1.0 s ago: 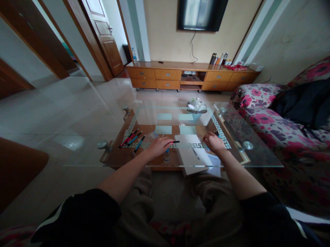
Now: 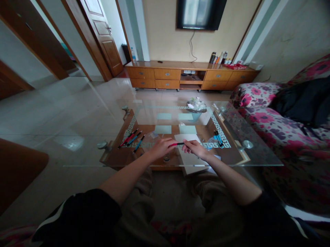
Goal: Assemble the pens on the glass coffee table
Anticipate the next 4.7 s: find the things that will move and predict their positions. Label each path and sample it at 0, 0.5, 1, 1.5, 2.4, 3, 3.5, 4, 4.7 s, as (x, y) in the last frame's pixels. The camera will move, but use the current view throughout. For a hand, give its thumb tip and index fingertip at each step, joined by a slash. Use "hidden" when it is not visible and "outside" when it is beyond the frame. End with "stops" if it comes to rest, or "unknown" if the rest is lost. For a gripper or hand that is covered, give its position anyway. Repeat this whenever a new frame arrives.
small black pen tip: hidden hidden hidden hidden hidden (183, 144) (185, 139) (201, 136) (200, 138)
right hand: (183, 140)/(183, 150) (182, 142)/(183, 150) (181, 142)/(182, 149) (181, 144)/(183, 150) (181, 146)/(183, 150) (182, 146)/(182, 146) (186, 140)/(186, 139) (203, 137)/(200, 134) (201, 140)/(199, 136)

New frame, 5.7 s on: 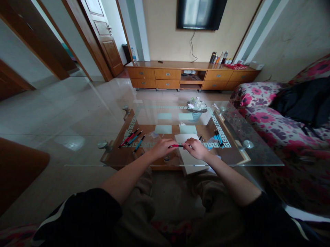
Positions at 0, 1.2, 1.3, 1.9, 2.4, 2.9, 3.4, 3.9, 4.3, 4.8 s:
right hand: (183, 144)/(184, 150) (181, 145)/(183, 149) (181, 145)/(183, 149) (180, 146)/(181, 149) (180, 147)/(182, 149) (182, 146)/(184, 150) (183, 143)/(185, 148) (185, 142)/(185, 148) (184, 143)/(185, 146) (183, 142)/(185, 143)

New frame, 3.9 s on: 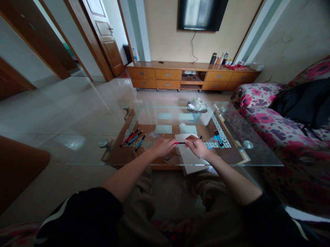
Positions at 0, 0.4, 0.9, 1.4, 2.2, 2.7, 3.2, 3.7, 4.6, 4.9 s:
black pen grip sleeve: (182, 143) (181, 142) (181, 142) (186, 138) (195, 135) (198, 136) (198, 137) (198, 139) hidden hidden
left hand: (176, 145)/(175, 144) (175, 145)/(174, 144) (176, 145)/(175, 144) (175, 144)/(179, 139) stops
right hand: (185, 142)/(186, 147) (185, 143)/(186, 146) (184, 142)/(185, 143) (188, 138)/(190, 135) (195, 135)/(199, 131) (197, 133)/(198, 130) (198, 141)/(197, 131) (199, 143)/(197, 132) (189, 140)/(188, 135) (186, 142)/(186, 138)

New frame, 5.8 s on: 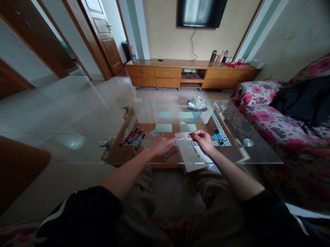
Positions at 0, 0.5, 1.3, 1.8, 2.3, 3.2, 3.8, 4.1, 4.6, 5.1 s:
thin white pen refill: (181, 139) (181, 139) (181, 139) (181, 139) (181, 139) (183, 138) (190, 135) (190, 141) (192, 143) (192, 144)
right hand: (191, 134)/(193, 135) (191, 134)/(192, 133) (193, 141)/(190, 137) (197, 139)/(196, 136) (196, 140)/(196, 137) (182, 140)/(181, 140) (190, 134)/(189, 132) (192, 142)/(191, 139) (196, 143)/(195, 143) (195, 143)/(195, 143)

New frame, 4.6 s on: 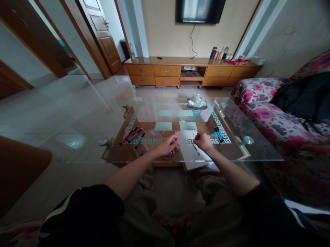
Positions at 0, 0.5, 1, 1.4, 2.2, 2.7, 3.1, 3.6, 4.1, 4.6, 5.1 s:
pink pen barrel: (175, 140) (175, 140) (174, 145) (178, 142) (179, 139) (189, 133) (188, 137) (185, 140) stops
left hand: (180, 142)/(181, 139) (180, 142)/(181, 139) (178, 136)/(178, 137) (180, 137)/(180, 141) (176, 138)/(177, 138) (176, 138)/(176, 137) (179, 139)/(180, 140) (180, 141)/(180, 142) (175, 138)/(177, 138) (170, 139)/(172, 139) (168, 142)/(170, 141)
right hand: (196, 141)/(195, 141) (195, 140)/(196, 141) (181, 144)/(179, 142) (180, 145)/(178, 143) (181, 142)/(180, 140) (190, 135)/(190, 134) (189, 139)/(187, 136) (189, 144)/(184, 143) (194, 137)/(189, 134) (210, 131)/(208, 128) (205, 133)/(202, 130)

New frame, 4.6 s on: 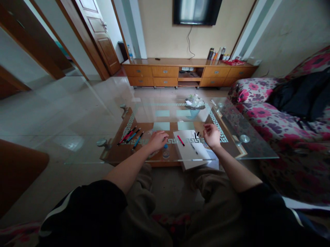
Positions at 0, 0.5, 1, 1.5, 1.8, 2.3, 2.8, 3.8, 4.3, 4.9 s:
pink pen barrel: (181, 141) (181, 141) (180, 140) (182, 130) (176, 136) (171, 135) (172, 137) (175, 138) (174, 137) (172, 137)
left hand: (167, 139)/(169, 138) (165, 141)/(168, 141) (167, 141)/(171, 141) (174, 138)/(176, 133) (178, 136)/(178, 137) (173, 134)/(173, 135) (175, 137)/(174, 139) (177, 140)/(178, 141) (176, 138)/(176, 140) (175, 137)/(174, 140)
right hand: (206, 130)/(204, 127) (202, 131)/(199, 129) (181, 144)/(184, 144) (183, 135)/(182, 138) (178, 141)/(178, 144) (180, 142)/(177, 141) (179, 144)/(177, 143) (179, 136)/(179, 136) (185, 133)/(182, 131) (193, 139)/(191, 139)

